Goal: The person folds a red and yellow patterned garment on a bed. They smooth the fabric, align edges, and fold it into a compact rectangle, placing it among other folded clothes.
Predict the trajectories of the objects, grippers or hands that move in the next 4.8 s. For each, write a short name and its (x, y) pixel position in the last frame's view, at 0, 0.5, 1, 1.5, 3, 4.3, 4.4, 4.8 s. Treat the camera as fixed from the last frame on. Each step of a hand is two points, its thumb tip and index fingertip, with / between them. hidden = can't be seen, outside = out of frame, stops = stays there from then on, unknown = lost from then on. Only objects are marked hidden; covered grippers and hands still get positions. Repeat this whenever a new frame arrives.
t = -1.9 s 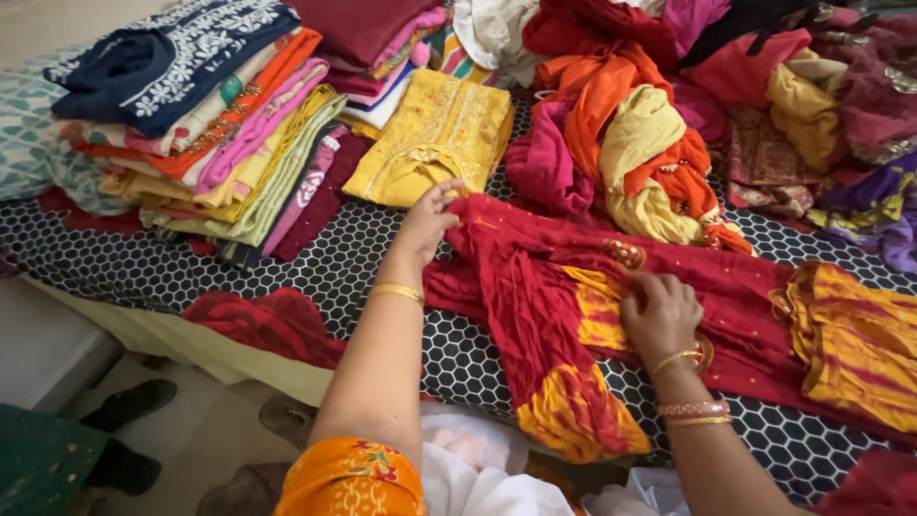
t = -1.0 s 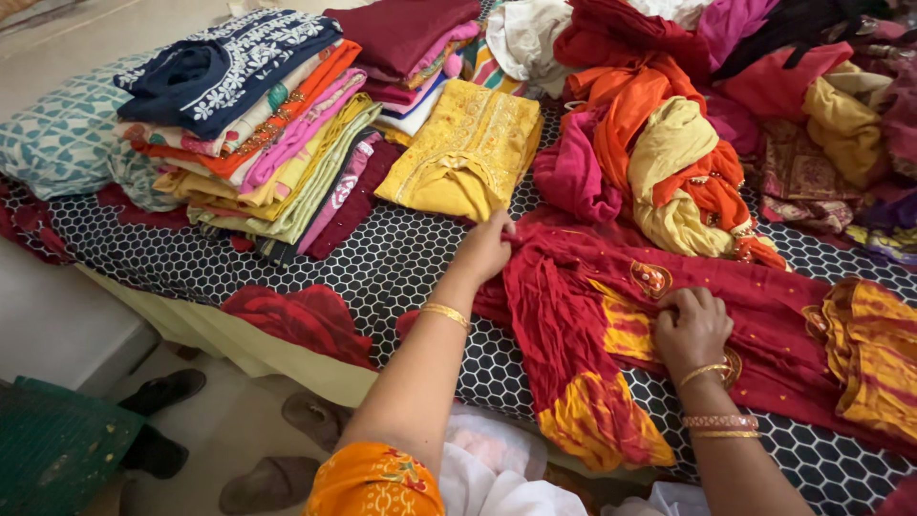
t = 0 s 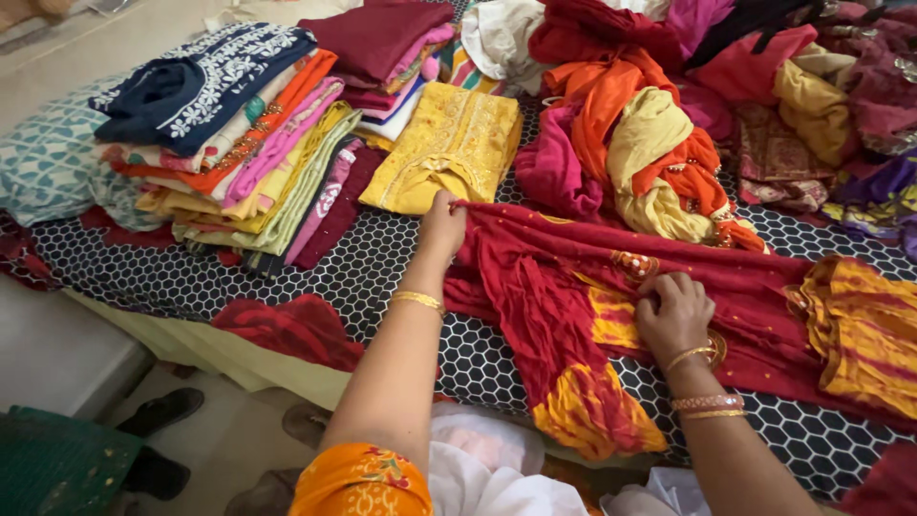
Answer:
red and yellow patterned garment: (666, 294) (668, 290) (668, 290) (676, 300) (684, 304) (665, 301) stops
left hand: (462, 205)/(454, 201) (474, 234)/(462, 209) (471, 226)/(479, 196) (535, 255)/(541, 232) (541, 305)/(536, 305) (481, 248)/(478, 218) (475, 252)/(473, 219) (478, 243)/(478, 237)
right hand: (646, 300)/(645, 292) (659, 297)/(654, 288) (665, 295)/(662, 284) (556, 274)/(567, 255) (623, 271)/(624, 270) (539, 330)/(524, 314) (540, 332)/(524, 314) (594, 285)/(594, 272)

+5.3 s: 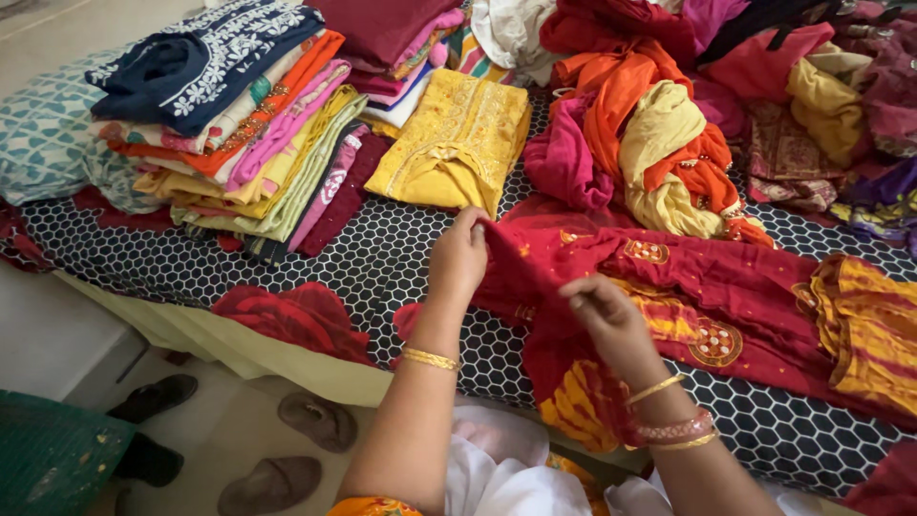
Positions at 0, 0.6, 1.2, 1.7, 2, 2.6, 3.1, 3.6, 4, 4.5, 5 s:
left hand: (481, 227)/(482, 222) (489, 186)/(472, 162) (496, 205)/(492, 201) (498, 208)/(493, 195) (483, 222)/(484, 207) (505, 246)/(502, 227) (506, 247)/(502, 227) (496, 225)/(499, 226) (499, 227)/(496, 225) (497, 228)/(494, 224) (510, 248)/(503, 224)
right hand: (574, 301)/(568, 295) (652, 298)/(654, 269) (659, 301)/(655, 276) (658, 303)/(657, 278) (659, 304)/(652, 280) (654, 293)/(651, 279) (565, 354)/(557, 338) (701, 280)/(691, 285) (609, 346)/(602, 325) (769, 277)/(742, 281) (708, 295)/(735, 281)

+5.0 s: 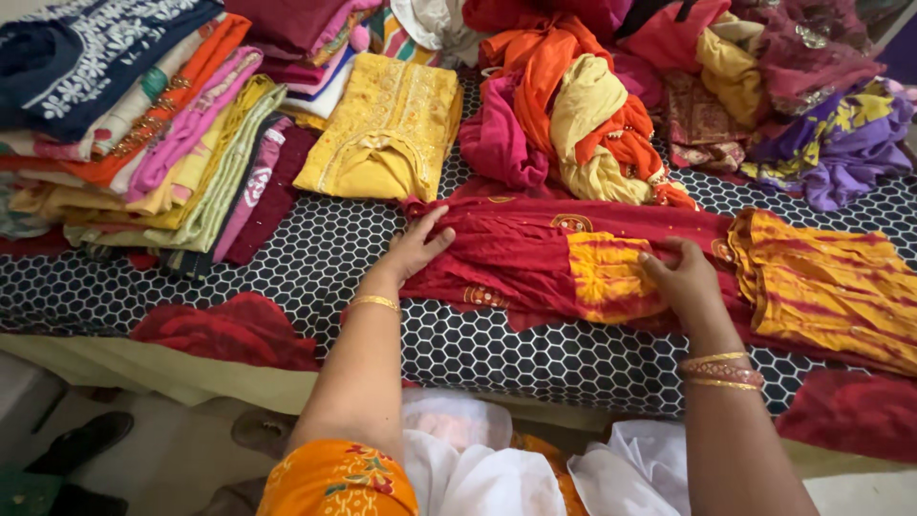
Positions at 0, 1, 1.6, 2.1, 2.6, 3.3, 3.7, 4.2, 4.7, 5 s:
red and yellow patterned garment: (633, 265) (631, 273) (637, 268) (637, 273) (634, 274) (641, 273) (635, 271) (602, 270) stops
left hand: (453, 234)/(445, 210) (438, 207)/(441, 204) (521, 227)/(509, 215) (524, 242)/(505, 215) (497, 221)/(475, 199) (636, 275)/(629, 240) (641, 284)/(633, 241) (610, 285)/(608, 243) (592, 245)/(592, 220) (666, 254)/(664, 230)
right hand: (645, 261)/(668, 244) (710, 224)/(694, 212) (666, 276)/(676, 228) (619, 236)/(615, 206) (615, 261)/(635, 233) (731, 271)/(776, 235) (877, 228)/(856, 206) (611, 254)/(635, 228) (604, 283)/(619, 251) (601, 299)/(617, 269)

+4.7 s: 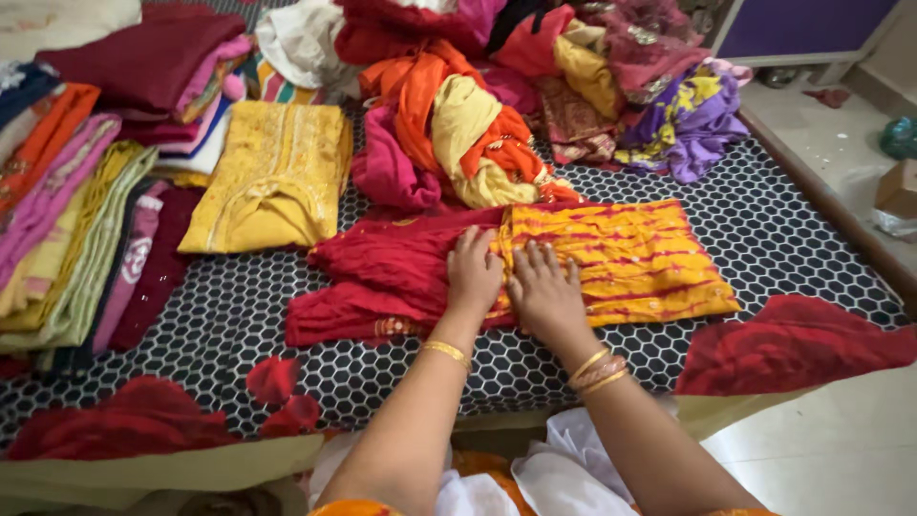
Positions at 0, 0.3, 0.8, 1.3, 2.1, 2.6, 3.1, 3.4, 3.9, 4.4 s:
red and yellow patterned garment: (509, 269) (511, 268) (525, 260) (529, 254) (510, 261) (503, 266) (499, 266) (498, 270) (494, 263) (435, 258)
left hand: (497, 251)/(492, 227) (562, 246)/(558, 224) (535, 199)/(537, 200) (554, 183)/(555, 177) (630, 233)/(623, 200) (588, 282)/(567, 235) (579, 270)/(557, 232) (557, 250)/(535, 217) (532, 245)/(512, 218) (436, 243)/(465, 238)
right hand: (513, 284)/(521, 251) (513, 300)/(522, 268) (532, 306)/(530, 280) (532, 309)/(529, 288) (612, 290)/(627, 252) (623, 229)/(624, 207) (639, 218)/(651, 194) (643, 220)/(665, 194) (683, 230)/(681, 212) (429, 164)/(419, 110)

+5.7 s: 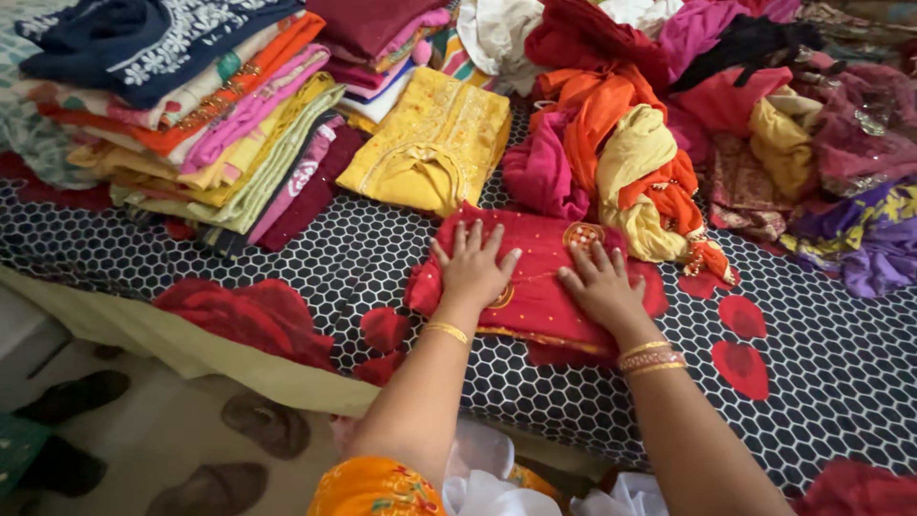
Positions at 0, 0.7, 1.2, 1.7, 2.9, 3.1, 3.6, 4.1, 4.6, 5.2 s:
red and yellow patterned garment: (533, 280) (605, 310) (609, 329) (620, 328) (611, 332) (614, 332) (625, 330) (622, 277) (619, 326) (636, 333)
left hand: (515, 250)/(495, 221) (577, 285)/(555, 255) (582, 285)/(577, 247) (565, 278)/(546, 242) (699, 415)/(721, 367) (684, 352)/(697, 313) (559, 296)/(549, 282) (566, 289)/(570, 303) (516, 249)/(551, 249) (520, 311)/(525, 283)
right hand: (562, 270)/(574, 244) (685, 317)/(700, 270) (617, 329)/(626, 291) (712, 319)/(712, 312) (726, 266)/(729, 261) (696, 310)/(696, 290) (729, 342)/(731, 330) (643, 276)/(637, 230) (732, 360)/(698, 351) (731, 388)/(732, 334)

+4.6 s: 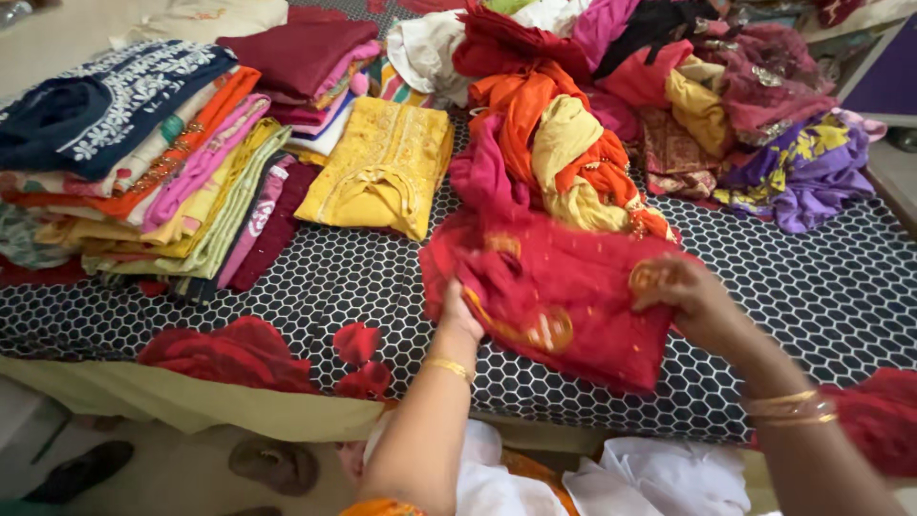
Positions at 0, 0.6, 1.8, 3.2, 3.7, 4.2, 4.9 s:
red and yellow patterned garment: (566, 298) (585, 301) (583, 298) (587, 301) (596, 299) (592, 299) (593, 306)
left hand: (460, 248)/(494, 241) (478, 305)/(478, 278) (477, 282)/(483, 274) (508, 209)/(499, 208) (533, 209)/(552, 182) (522, 208)/(524, 197) (566, 245)/(552, 224)
right hand: (668, 306)/(636, 304) (675, 331)/(667, 283) (635, 305)/(643, 274) (678, 260)/(679, 250) (656, 272)/(657, 255) (700, 244)/(704, 240) (625, 266)/(624, 245)

